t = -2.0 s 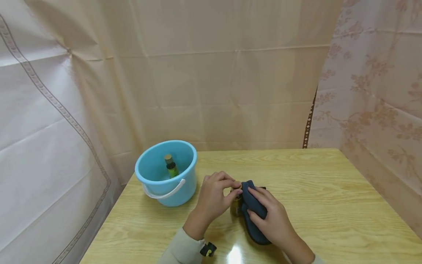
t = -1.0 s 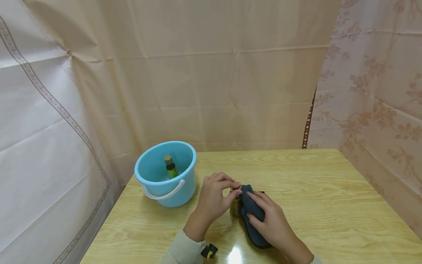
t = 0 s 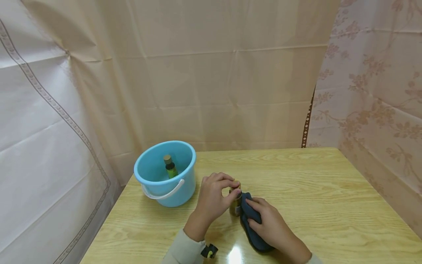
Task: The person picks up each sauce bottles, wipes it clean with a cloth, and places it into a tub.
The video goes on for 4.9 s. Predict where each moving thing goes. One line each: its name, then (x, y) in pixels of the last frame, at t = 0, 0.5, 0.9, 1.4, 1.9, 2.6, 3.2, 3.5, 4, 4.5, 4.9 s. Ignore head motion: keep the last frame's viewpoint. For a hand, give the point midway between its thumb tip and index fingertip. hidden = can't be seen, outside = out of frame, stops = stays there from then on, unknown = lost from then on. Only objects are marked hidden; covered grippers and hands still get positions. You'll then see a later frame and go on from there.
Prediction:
dark blue cloth: (254, 221) (254, 221) (253, 217) (253, 211) (251, 212) (252, 218) (251, 219) (251, 220) (252, 222) (252, 217) (252, 208)
right hand: (246, 210) (246, 208) (245, 202) (246, 196) (244, 198) (244, 204) (244, 207) (244, 207) (245, 209) (245, 203) (246, 195)

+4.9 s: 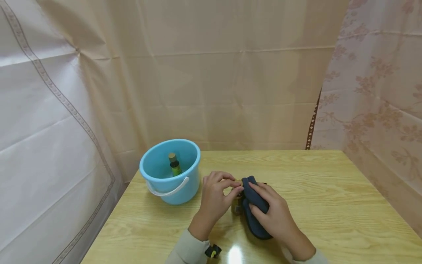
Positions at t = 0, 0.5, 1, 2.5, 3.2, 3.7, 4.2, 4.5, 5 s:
dark blue cloth: (256, 208) (256, 208) (256, 211) (255, 216) (255, 208) (255, 210) (255, 214) (255, 217) (256, 219)
right hand: (250, 194) (249, 194) (249, 197) (248, 202) (250, 194) (250, 196) (249, 200) (249, 204) (248, 205)

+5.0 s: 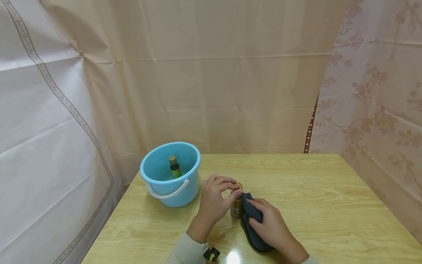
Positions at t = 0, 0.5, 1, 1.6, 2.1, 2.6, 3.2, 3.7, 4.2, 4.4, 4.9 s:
dark blue cloth: (255, 221) (255, 216) (255, 213) (255, 215) (256, 218) (255, 222) (256, 218) (256, 211) (255, 215) (255, 216) (255, 222)
right hand: (248, 208) (249, 202) (250, 199) (249, 201) (249, 204) (248, 207) (248, 204) (251, 199) (249, 202) (249, 202) (249, 208)

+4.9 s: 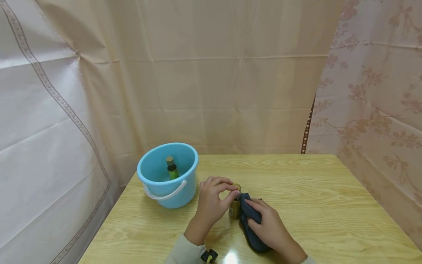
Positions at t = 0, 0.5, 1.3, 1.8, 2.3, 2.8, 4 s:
dark blue cloth: (253, 222) (253, 221) (253, 211) (253, 215) (253, 217) (252, 221) (253, 215)
right hand: (246, 208) (246, 206) (249, 199) (247, 201) (247, 203) (246, 207) (249, 202)

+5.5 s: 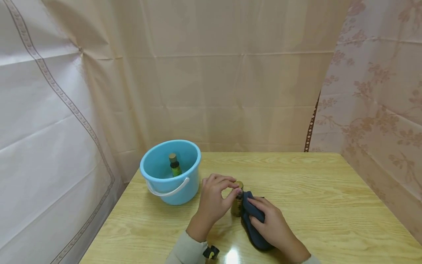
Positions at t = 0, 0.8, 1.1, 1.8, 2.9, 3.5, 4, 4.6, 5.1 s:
dark blue cloth: (255, 221) (254, 217) (255, 214) (255, 215) (254, 221) (254, 218) (255, 212) (255, 213) (255, 218)

